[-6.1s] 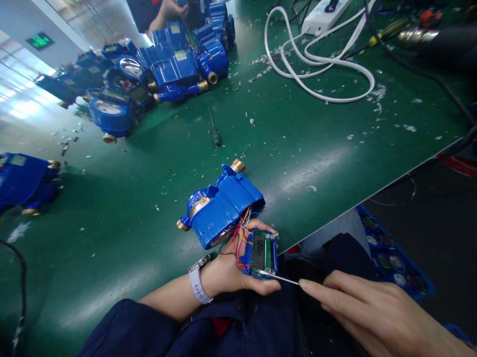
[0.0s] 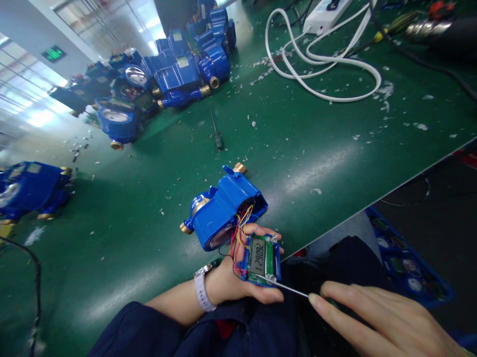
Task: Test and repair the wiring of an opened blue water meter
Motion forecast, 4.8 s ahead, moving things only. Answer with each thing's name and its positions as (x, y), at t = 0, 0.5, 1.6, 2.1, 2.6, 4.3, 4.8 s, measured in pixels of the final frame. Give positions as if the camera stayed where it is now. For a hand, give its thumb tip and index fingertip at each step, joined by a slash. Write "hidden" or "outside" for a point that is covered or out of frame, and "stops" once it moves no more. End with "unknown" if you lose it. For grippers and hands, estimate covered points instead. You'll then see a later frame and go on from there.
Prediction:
LCD circuit board in blue tray: (262, 261) (263, 264) (268, 267) stops
long screwdriver with dark green handle: hidden (309, 301) hidden hidden (300, 287) hidden hidden
left hand: (285, 313)/(264, 236) (284, 325)/(264, 240) (286, 317)/(271, 242) (286, 327)/(270, 244) (276, 337)/(266, 247) (279, 342)/(271, 244) (271, 349)/(272, 248)

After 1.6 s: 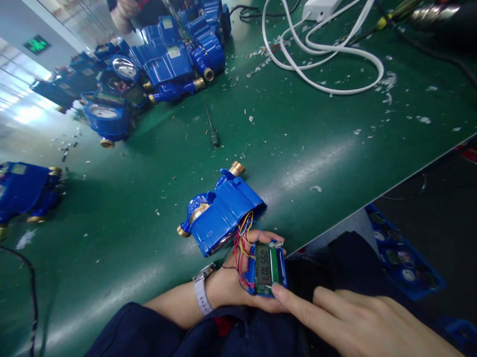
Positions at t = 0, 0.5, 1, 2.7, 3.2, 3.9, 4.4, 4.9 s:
long screwdriver with dark green handle: hidden hidden (304, 304) hidden hidden (335, 274) (326, 284) (325, 244)
left hand: (286, 320)/(270, 243) (286, 329)/(268, 245) (276, 341)/(265, 248) (279, 346)/(270, 247) (271, 354)/(271, 251) (280, 320)/(274, 235) (278, 330)/(270, 229) (277, 343)/(275, 238)

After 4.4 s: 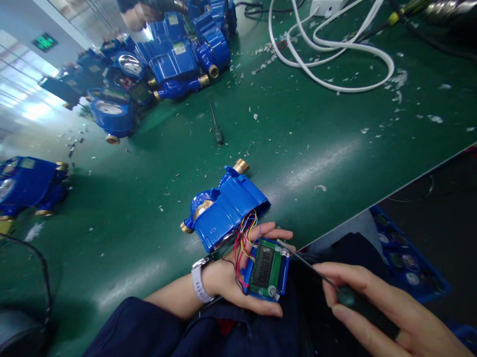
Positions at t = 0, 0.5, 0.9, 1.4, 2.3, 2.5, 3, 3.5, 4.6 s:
opened blue water meter body: (227, 209) (227, 209) (227, 209) (227, 209) (227, 209) (227, 209) (227, 209) (220, 193) (221, 206)
LCD circuit board in blue tray: (267, 270) (266, 272) (266, 275) (270, 270) (258, 238) (250, 242) (276, 239) (270, 207) (231, 174)
long screwdriver with dark green handle: (332, 284) (332, 241) (331, 199) (292, 124) stops
left hand: (280, 328)/(274, 227) (280, 341)/(280, 236) outside/(274, 240) (281, 355)/(272, 231) (274, 258)/(252, 205) (265, 261)/(252, 206) (229, 233)/(228, 214) (211, 198)/(209, 167) (201, 208)/(205, 181)
right hand: (323, 291)/(308, 252) (341, 272)/(329, 238) (321, 218)/(319, 192) (310, 242)/(309, 192) (283, 238)/(271, 230) (285, 239)/(272, 219) (279, 252)/(261, 238) (280, 220)/(269, 179) (245, 176)/(211, 148)

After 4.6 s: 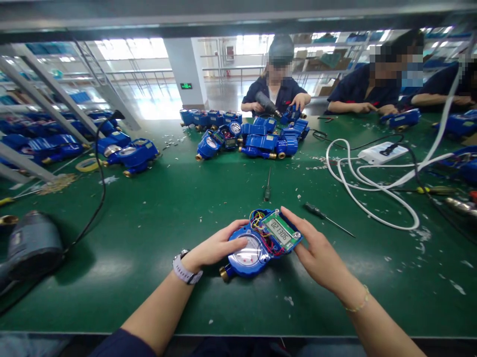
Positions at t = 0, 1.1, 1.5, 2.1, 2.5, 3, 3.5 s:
opened blue water meter body: (253, 247) (254, 250) (255, 246) (267, 275) (271, 279) stops
LCD circuit board in blue tray: (281, 231) (276, 234) (275, 234) (287, 258) (291, 264) stops
left hand: (249, 241)/(252, 222) (268, 220)/(264, 224) (245, 218)/(246, 204) (254, 263)/(255, 232) (260, 269)/(255, 235) (260, 271)/(252, 237) (259, 270)/(250, 238)
right hand: (290, 238)/(278, 209) (269, 260)/(266, 251) (264, 261)/(262, 249) (277, 292)/(273, 264) (282, 302)/(276, 264) (290, 303)/(277, 261) (291, 302)/(277, 266)

